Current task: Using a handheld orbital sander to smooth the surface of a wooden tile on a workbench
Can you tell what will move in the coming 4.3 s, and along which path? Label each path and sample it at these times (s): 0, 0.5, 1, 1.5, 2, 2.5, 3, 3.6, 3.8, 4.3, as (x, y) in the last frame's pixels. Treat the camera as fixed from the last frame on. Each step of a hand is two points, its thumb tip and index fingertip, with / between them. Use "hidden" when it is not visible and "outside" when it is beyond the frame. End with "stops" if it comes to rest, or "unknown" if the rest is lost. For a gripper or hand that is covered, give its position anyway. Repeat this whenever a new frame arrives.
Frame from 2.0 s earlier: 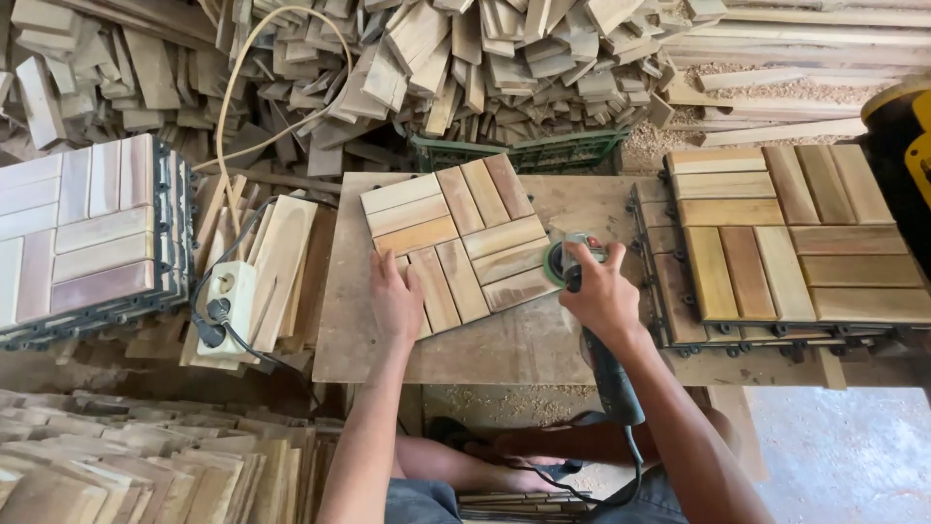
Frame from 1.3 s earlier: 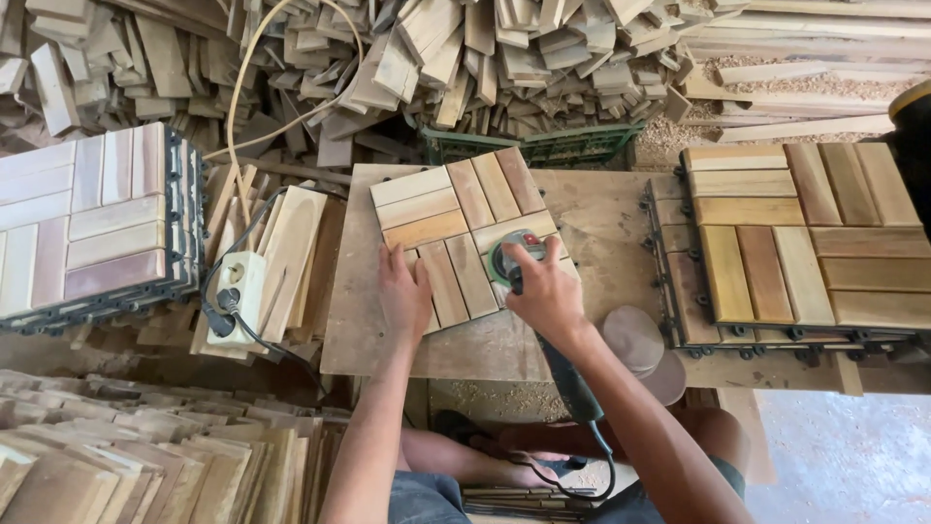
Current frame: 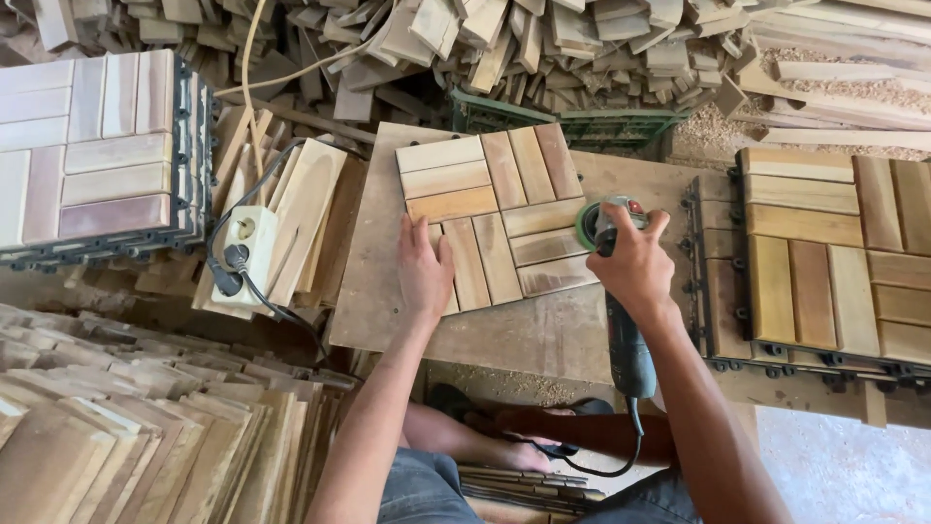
right hand: (599, 261)/(607, 212) (542, 280)/(540, 230) (574, 270)/(577, 222) (572, 278)/(573, 229) (540, 282)/(537, 230) (595, 264)/(601, 214) (525, 264)/(521, 216) (573, 246)/(578, 199) (523, 255)/(519, 207) (581, 243)/(584, 195)

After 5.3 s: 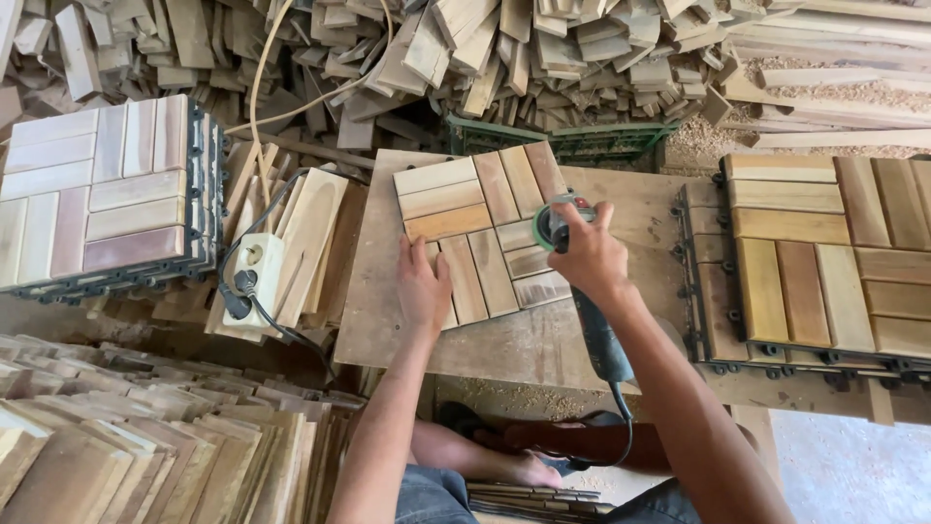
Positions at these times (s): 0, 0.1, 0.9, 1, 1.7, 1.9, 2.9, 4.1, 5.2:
right hand: (560, 257)/(558, 213) (574, 254)/(574, 209) (501, 277)/(491, 231) (512, 272)/(503, 225) (585, 250)/(588, 205) (544, 263)/(542, 218) (567, 254)/(568, 206) (521, 265)/(516, 221) (520, 261)/(515, 217)

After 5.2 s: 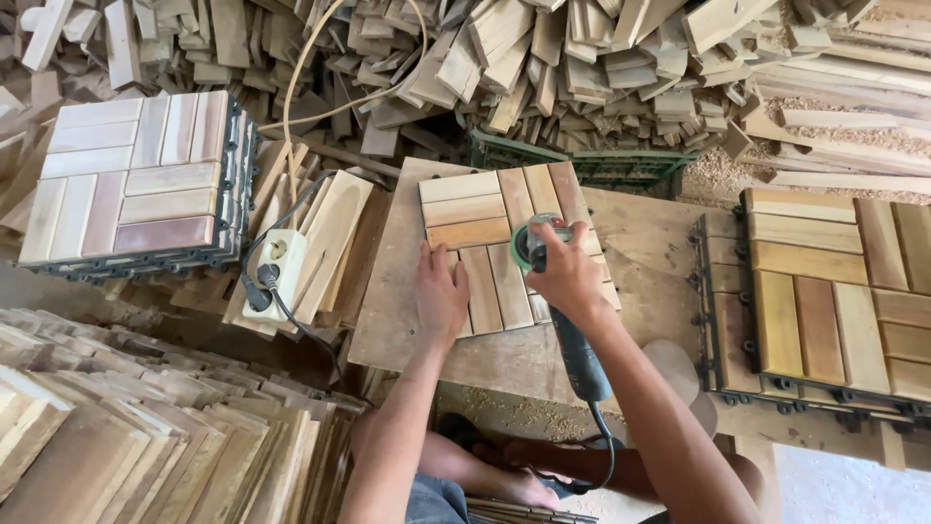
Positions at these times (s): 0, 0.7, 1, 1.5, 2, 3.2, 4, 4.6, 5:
right hand: (537, 275)/(535, 231) (597, 265)/(605, 219) (582, 265)/(589, 223) (547, 273)/(545, 230) (599, 264)/(607, 219) (595, 267)/(598, 223) (615, 276)/(628, 229) (570, 317)/(572, 269) (547, 318)/(543, 269)

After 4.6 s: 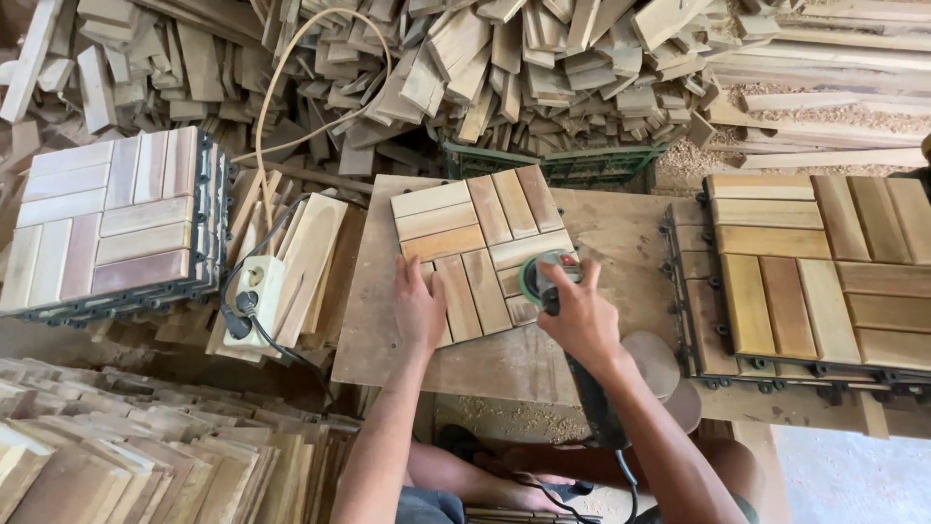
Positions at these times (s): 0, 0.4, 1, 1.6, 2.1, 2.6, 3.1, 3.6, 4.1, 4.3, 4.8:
right hand: (546, 317)/(544, 270) (524, 320)/(515, 273) (585, 292)/(591, 246) (509, 316)/(500, 267) (575, 293)/(574, 249) (563, 294)/(561, 248) (574, 295)/(573, 249) (572, 295)/(571, 250) (541, 307)/(538, 260) (518, 317)/(509, 268) (552, 306)/(546, 260)

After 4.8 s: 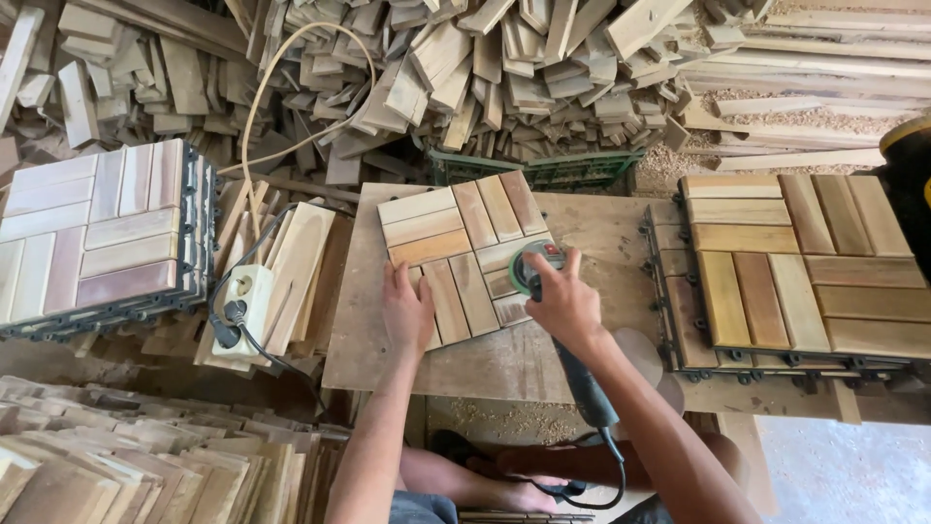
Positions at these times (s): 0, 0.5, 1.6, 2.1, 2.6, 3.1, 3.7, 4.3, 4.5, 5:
right hand: (537, 305)/(530, 260) (541, 303)/(538, 261) (511, 315)/(503, 270) (545, 305)/(541, 260) (548, 295)/(545, 251) (555, 294)/(552, 249) (544, 300)/(542, 254) (533, 309)/(525, 265) (564, 297)/(563, 252) (503, 314)/(494, 269)

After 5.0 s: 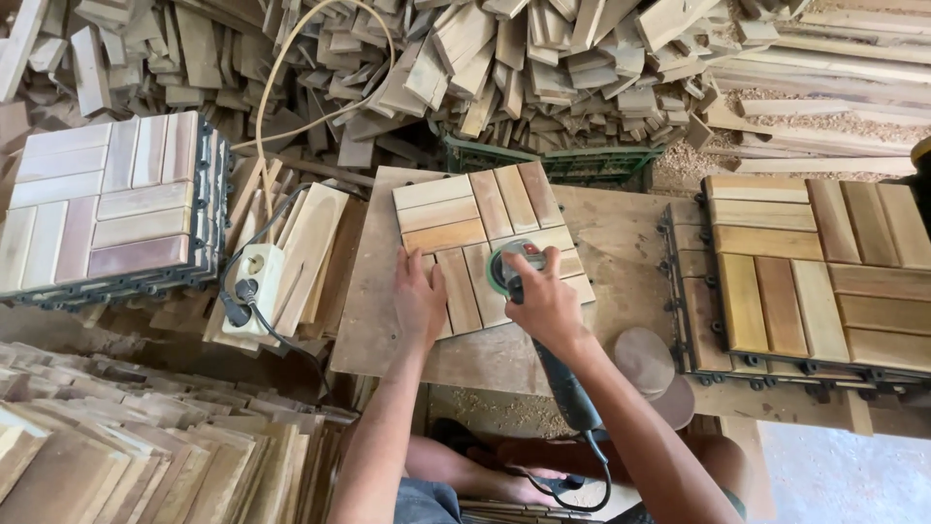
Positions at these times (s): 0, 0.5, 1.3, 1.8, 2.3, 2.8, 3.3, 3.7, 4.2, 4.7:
right hand: (515, 306)/(508, 260) (586, 291)/(592, 245) (553, 299)/(552, 253) (546, 298)/(546, 252) (549, 295)/(544, 251) (550, 292)/(550, 249) (548, 291)/(546, 249) (579, 282)/(583, 238) (512, 312)/(502, 264) (588, 297)/(595, 249)

